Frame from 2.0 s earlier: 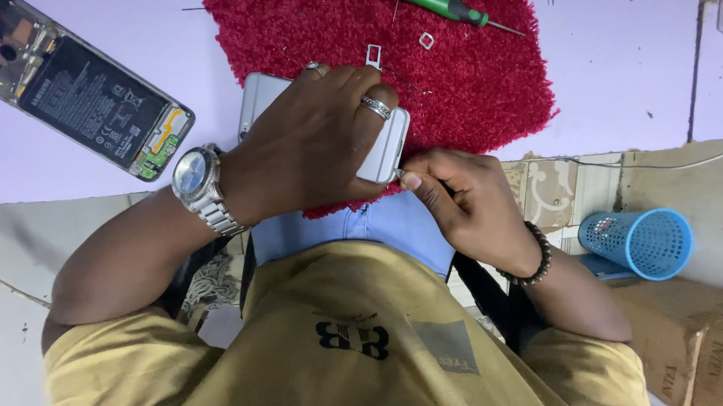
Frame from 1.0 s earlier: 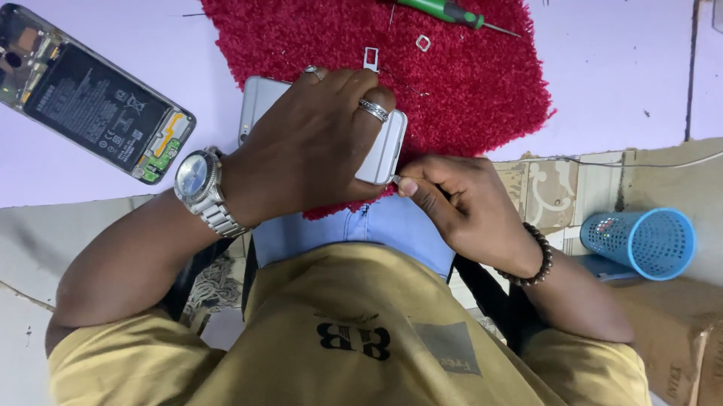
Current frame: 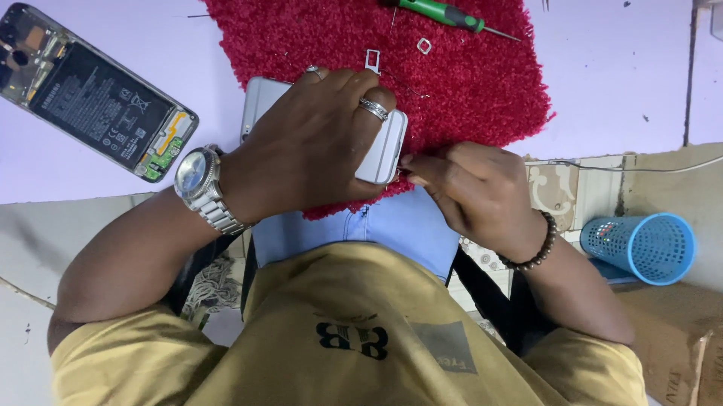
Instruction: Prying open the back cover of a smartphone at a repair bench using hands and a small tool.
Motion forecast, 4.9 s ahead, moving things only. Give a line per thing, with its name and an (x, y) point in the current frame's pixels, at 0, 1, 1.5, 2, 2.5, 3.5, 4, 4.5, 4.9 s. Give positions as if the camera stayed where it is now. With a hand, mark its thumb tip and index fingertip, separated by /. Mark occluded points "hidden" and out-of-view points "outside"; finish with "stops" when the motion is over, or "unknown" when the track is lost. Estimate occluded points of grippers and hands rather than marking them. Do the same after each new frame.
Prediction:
small metal pry blade: (403, 169) (401, 173) (400, 175) (399, 180) (398, 181) (398, 187) (414, 144) (404, 158) (401, 170)
left hand: (400, 190)/(384, 109) (384, 192)/(388, 111) (386, 190)/(385, 111) (387, 188)/(383, 115) (387, 191)/(381, 119) (393, 191)/(385, 115) (391, 168)/(360, 123) (395, 169)/(385, 88) (390, 174)/(386, 86)
right hand: (418, 175)/(408, 163) (414, 173)/(411, 174) (406, 179)/(411, 176) (405, 183)/(409, 180) (405, 186)/(408, 182) (408, 194)/(405, 190) (436, 146)/(431, 143) (413, 158)/(412, 158) (413, 166)/(406, 163)

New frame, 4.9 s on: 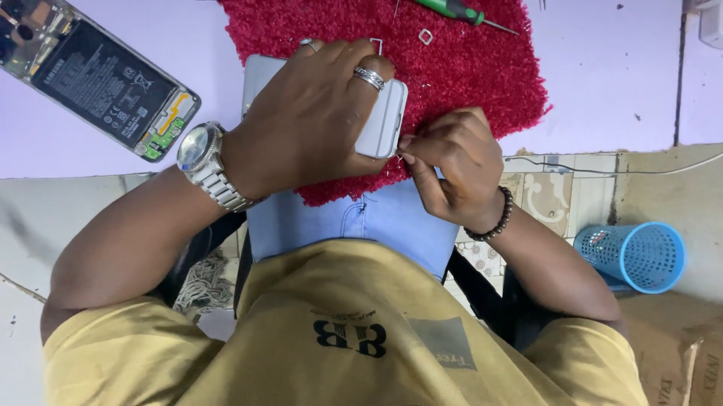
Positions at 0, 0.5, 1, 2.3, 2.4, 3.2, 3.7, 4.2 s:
small metal pry blade: (401, 155) (403, 137) (405, 137) (398, 158) (406, 138) (404, 141) (397, 157) (398, 147)
right hand: (412, 150)/(406, 148) (415, 138)/(410, 139) (419, 137)/(417, 136) (407, 153)/(406, 152) (420, 138)/(417, 141) (414, 143)/(412, 145) (416, 154)/(404, 151) (409, 148)/(406, 144)

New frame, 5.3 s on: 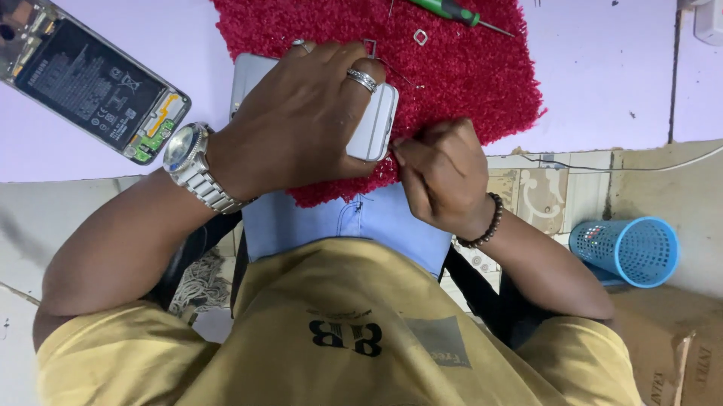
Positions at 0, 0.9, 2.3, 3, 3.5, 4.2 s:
small metal pry blade: (393, 149) (397, 155) (393, 160) (390, 160) (387, 160) (383, 162)
left hand: (379, 166)/(381, 75) (381, 170)/(375, 83) (390, 167)/(375, 83) stops
right hand: (406, 150)/(400, 148) (407, 154)/(410, 165) (403, 161)/(406, 173) (397, 160)/(399, 177) (393, 164)/(394, 177) (387, 161)/(385, 173)

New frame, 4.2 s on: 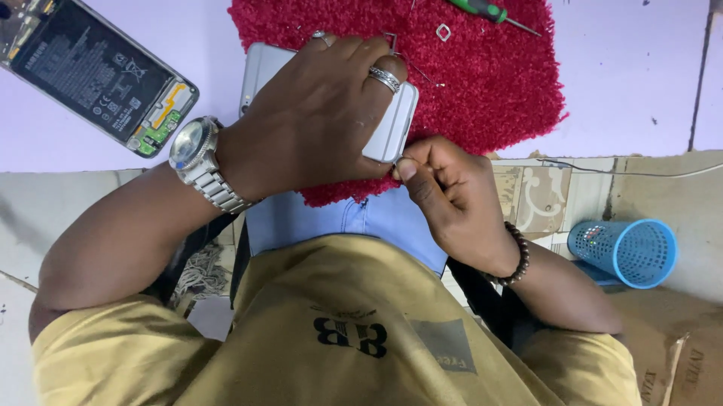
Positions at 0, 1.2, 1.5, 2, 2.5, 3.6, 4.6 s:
silver smartphone: (329, 104) (328, 103) (328, 104) (328, 104) (331, 109) (319, 143) (318, 143)
small metal pry blade: (399, 164) (406, 165) (410, 152) (414, 149) (452, 126) (416, 179) (410, 177)
left hand: (408, 172)/(394, 80) (401, 169)/(390, 84) (391, 169)/(394, 82) (390, 168)/(396, 77) (382, 177)/(400, 89) (339, 222)/(393, 150) (336, 220)/(391, 152)
right hand: (404, 163)/(400, 175) (411, 174)/(416, 162) (415, 155)/(419, 154) (420, 154)/(423, 153) (467, 141)/(454, 129) (427, 174)/(429, 183) (416, 174)/(419, 183)

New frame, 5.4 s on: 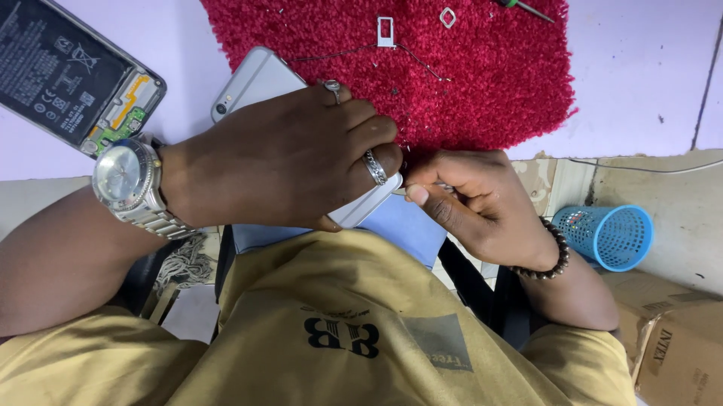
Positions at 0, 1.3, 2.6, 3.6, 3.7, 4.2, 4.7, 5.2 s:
small metal pry blade: (402, 192) (413, 180) (408, 183) (407, 184) (407, 184) (403, 181) stops
left hand: (327, 219)/(385, 149) (340, 202)/(385, 152) (328, 211)/(388, 152) (343, 202)/(378, 152) (335, 215)/(381, 152) (346, 175)/(371, 157) (339, 207)/(381, 153) (345, 190)/(373, 159)
right hand: (412, 193)/(409, 197) (425, 178)/(421, 192) (418, 187)/(414, 199) (420, 186)/(413, 195) (418, 185)/(415, 194) (413, 184)/(410, 198) stops

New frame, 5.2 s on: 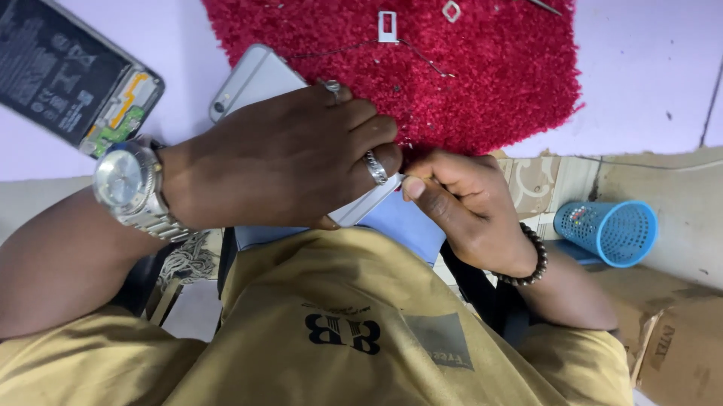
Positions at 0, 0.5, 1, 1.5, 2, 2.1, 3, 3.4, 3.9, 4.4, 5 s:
left hand: (347, 188)/(374, 156) (322, 213)/(382, 148) (344, 199)/(381, 150) (331, 205)/(380, 153) (333, 208)/(379, 154) (332, 211)/(379, 153) (332, 210)/(375, 155) (335, 200)/(375, 156) (335, 205)/(383, 151) (327, 204)/(384, 150) (348, 185)/(379, 153)
right hand: (410, 184)/(405, 198) (412, 190)/(408, 196) (423, 195)/(410, 185) (419, 184)/(424, 182) (420, 183)/(426, 186) (420, 185)/(418, 181) (417, 185)/(421, 191) (419, 192)/(422, 193) (420, 180)/(427, 189) (420, 180)/(423, 185) (413, 189)/(428, 202)

